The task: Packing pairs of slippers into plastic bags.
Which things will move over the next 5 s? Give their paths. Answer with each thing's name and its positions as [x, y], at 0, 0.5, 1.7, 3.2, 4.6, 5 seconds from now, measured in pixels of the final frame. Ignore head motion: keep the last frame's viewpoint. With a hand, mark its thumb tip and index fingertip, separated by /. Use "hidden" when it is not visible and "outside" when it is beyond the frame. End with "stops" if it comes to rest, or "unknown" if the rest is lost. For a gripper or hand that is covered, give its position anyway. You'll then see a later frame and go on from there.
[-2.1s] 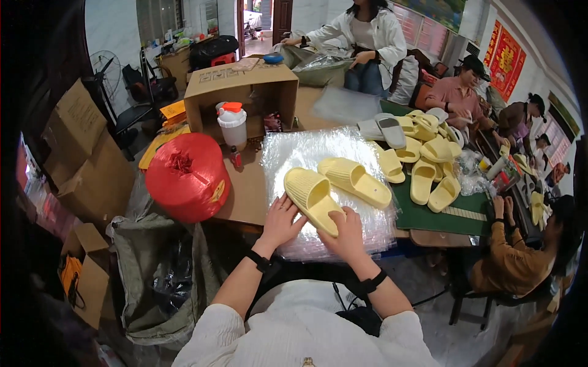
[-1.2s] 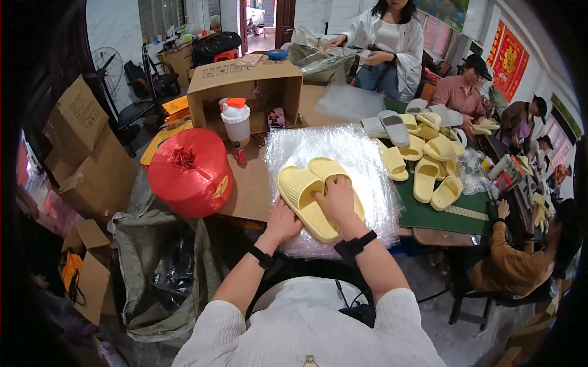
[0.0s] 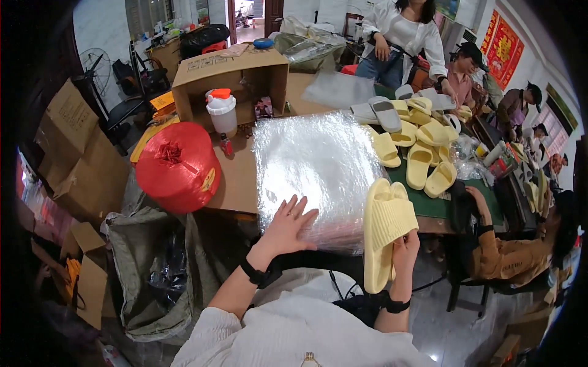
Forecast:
pair of yellow slippers: [386, 229] [383, 231] [346, 238] [323, 184] [326, 186] [324, 202]
clear plastic bag: [318, 180] [317, 181] [317, 176] [320, 188] [324, 194] [322, 207]
left hand: [313, 244]/[316, 210] [310, 231]/[314, 213] [307, 201]/[314, 197] [289, 212]/[270, 192] [301, 213]/[302, 198] [285, 236]/[287, 225]
right hand: [395, 228]/[397, 220] [392, 229]/[392, 223] [355, 241]/[360, 236] [337, 279]/[332, 268] [351, 227]/[355, 216] [360, 239]/[355, 227]

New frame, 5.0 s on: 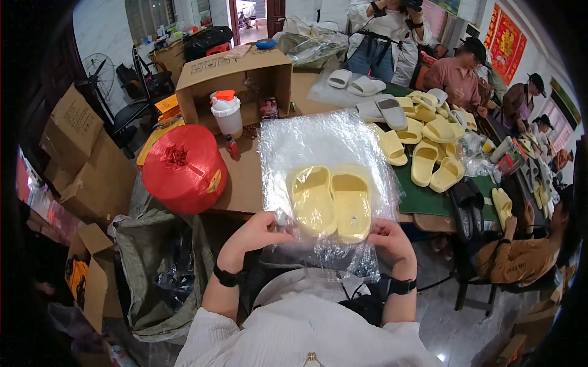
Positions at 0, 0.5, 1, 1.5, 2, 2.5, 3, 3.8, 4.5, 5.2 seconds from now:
pair of yellow slippers: [331, 201] [331, 187] [333, 191] [327, 181] [225, 185] [157, 242] [165, 250] [179, 262] [181, 269] [179, 274]
clear plastic bag: [329, 206] [329, 187] [331, 191] [327, 179] [227, 182] [155, 240] [165, 248] [180, 260] [181, 265] [178, 273]
left hand: [292, 236]/[294, 225] [283, 209]/[285, 210] [307, 221]/[300, 211] [314, 227]/[312, 209] [227, 235]/[217, 218] [168, 267]/[155, 262] [200, 235]/[196, 228] [198, 244]/[191, 238] [174, 260]/[164, 257] [307, 211]/[306, 190]
right hand: [367, 238]/[362, 226] [377, 209]/[374, 207] [357, 219]/[366, 220] [344, 222]/[359, 223] [341, 217]/[356, 195] [342, 216]/[354, 196] [338, 217]/[351, 197] stops

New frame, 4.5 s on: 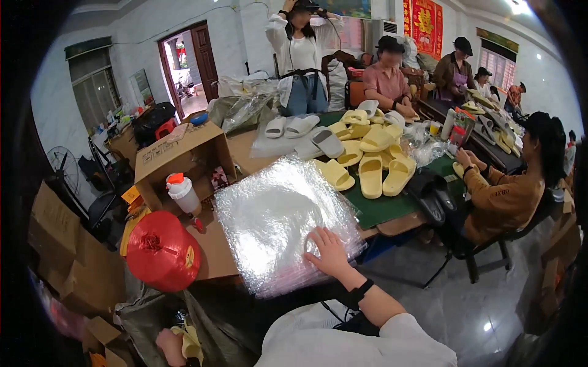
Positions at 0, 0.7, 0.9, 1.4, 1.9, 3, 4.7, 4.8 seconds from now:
pair of yellow slippers: [384, 176] [384, 176] [384, 176] [384, 176] [384, 173] [290, 226] [308, 232] [309, 231]
left hand: [180, 335]/[170, 335] [278, 259]/[271, 241] [280, 257]/[273, 240] stops
right hand: [306, 255]/[313, 233] [305, 255]/[311, 234] [307, 255]/[313, 233] [339, 224]/[343, 215] [359, 193]/[378, 182] [314, 250]/[312, 231] [311, 228]/[317, 224] [311, 228]/[318, 225]

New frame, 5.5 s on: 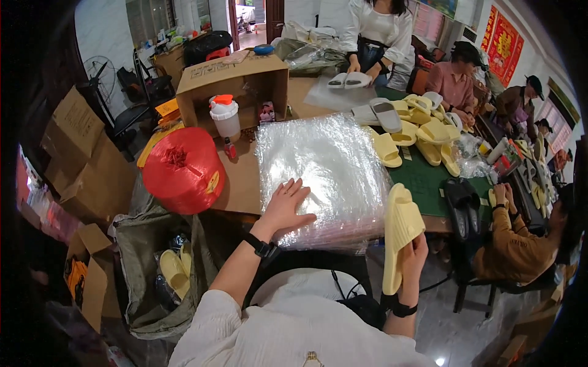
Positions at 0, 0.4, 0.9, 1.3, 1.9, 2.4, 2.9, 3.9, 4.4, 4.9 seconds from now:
pair of yellow slippers: [401, 234] [396, 235] [390, 235] [383, 237] [363, 242] [337, 203] [330, 185] [332, 191] [332, 191] [338, 204]
clear plastic bag: [321, 180] [321, 180] [321, 179] [322, 179] [327, 177] [328, 185] [324, 187] [329, 196] [329, 195] [335, 199]
left hand: [312, 215]/[307, 189] [311, 235]/[301, 202] [315, 236]/[317, 212] [311, 207]/[312, 203] [330, 221]/[342, 207] [343, 252]/[362, 239] [318, 263]/[328, 246] [281, 233]/[283, 232] [285, 240]/[289, 239] [280, 237]/[288, 235]
right hand: [405, 233]/[407, 223] [401, 234]/[404, 223] [395, 235]/[400, 224] [387, 242]/[390, 228] [366, 244]/[370, 240] [345, 207]/[342, 203] [331, 203]/[339, 187] [381, 239]/[379, 238] [384, 238]/[382, 237] [399, 234]/[398, 232]

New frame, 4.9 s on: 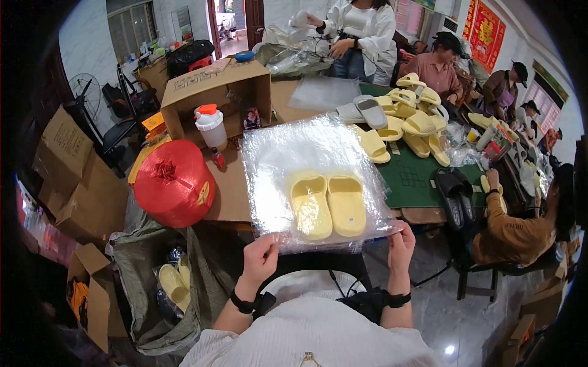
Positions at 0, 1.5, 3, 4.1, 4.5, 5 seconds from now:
pair of yellow slippers: [328, 205] [293, 204] [186, 250] [179, 275] stops
pair of black slippers: [455, 195] [455, 195] [455, 195] [417, 191] [410, 194] [345, 191]
clear plastic bag: [324, 200] [291, 202] [186, 250] [180, 274] stops
left hand: [273, 243]/[281, 240] [287, 265]/[280, 240] [190, 260]/[186, 260] [303, 216]/[303, 200] stops
right hand: [392, 228]/[391, 227] [316, 262]/[324, 245] [329, 231]/[335, 208] [408, 188]/[423, 184] [416, 181]/[423, 180] [353, 189]/[357, 182]

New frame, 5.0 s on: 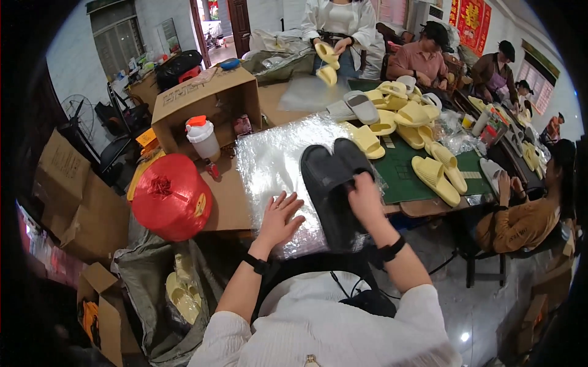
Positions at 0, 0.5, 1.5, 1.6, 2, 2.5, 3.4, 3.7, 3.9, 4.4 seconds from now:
pair of black slippers: [337, 191] [318, 198] [404, 224] [398, 222] [391, 225] [343, 258] [327, 222] [317, 190] [316, 190] [313, 195]
clear plastic bag: [299, 182] [299, 182] [299, 182] [306, 182] [303, 183] [306, 180] [307, 187] [307, 187] [308, 187] [309, 194]
left hand: [300, 219]/[299, 203] [295, 219]/[295, 209] [310, 250]/[313, 221] [308, 247]/[310, 221] [307, 266]/[312, 233] [300, 215]/[304, 212] [329, 243]/[343, 228] [324, 251]/[340, 234] [316, 254]/[331, 238] [276, 233]/[259, 216]
right hand: [348, 187]/[352, 179] [318, 192]/[329, 189] [415, 224]/[423, 235] [409, 223]/[416, 234] [403, 225]/[410, 235] [365, 259]/[363, 250] [336, 227]/[345, 226] [320, 190]/[329, 192] [313, 182]/[322, 183] [335, 269]/[328, 248]

